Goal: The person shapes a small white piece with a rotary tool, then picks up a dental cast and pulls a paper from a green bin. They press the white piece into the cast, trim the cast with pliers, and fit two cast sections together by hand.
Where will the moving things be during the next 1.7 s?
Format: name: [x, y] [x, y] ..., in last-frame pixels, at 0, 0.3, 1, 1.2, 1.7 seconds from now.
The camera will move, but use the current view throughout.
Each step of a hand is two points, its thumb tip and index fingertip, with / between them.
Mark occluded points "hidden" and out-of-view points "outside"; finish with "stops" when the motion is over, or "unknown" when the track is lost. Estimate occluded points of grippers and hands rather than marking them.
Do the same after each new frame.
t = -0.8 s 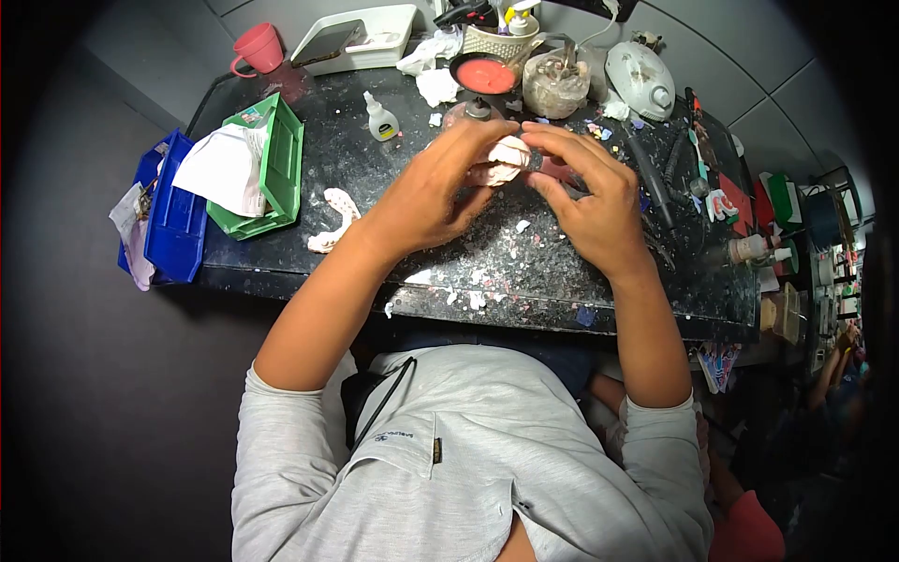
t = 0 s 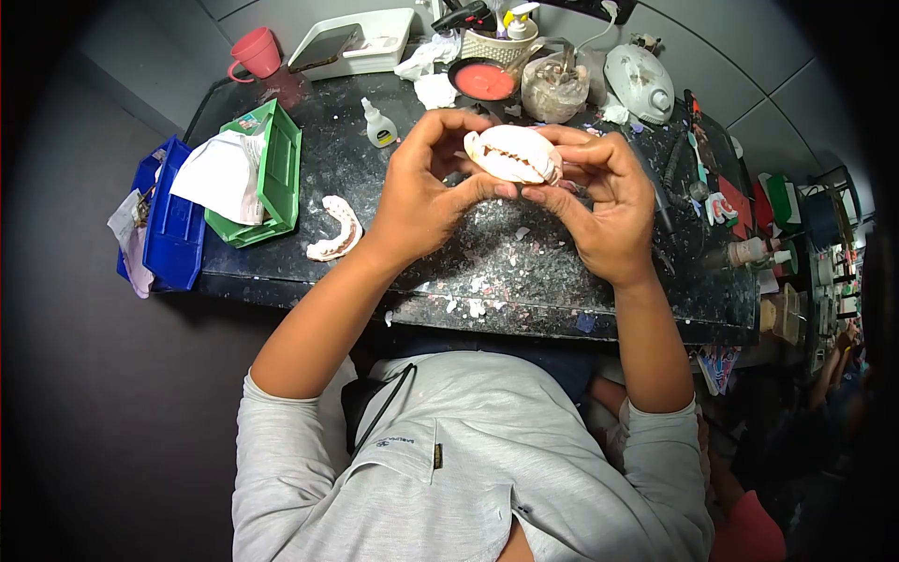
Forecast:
pale plaster dental cast pair: [513, 155] [508, 154] [489, 167] [490, 173] [533, 160]
left hand: [510, 186]/[495, 123] [502, 171]/[488, 97] [471, 129]/[482, 109] [485, 135]/[490, 119] [503, 171]/[515, 134]
right hand: [533, 188]/[557, 154] [529, 193]/[551, 168] [497, 207]/[502, 136] [490, 207]/[501, 142] [585, 205]/[563, 142]

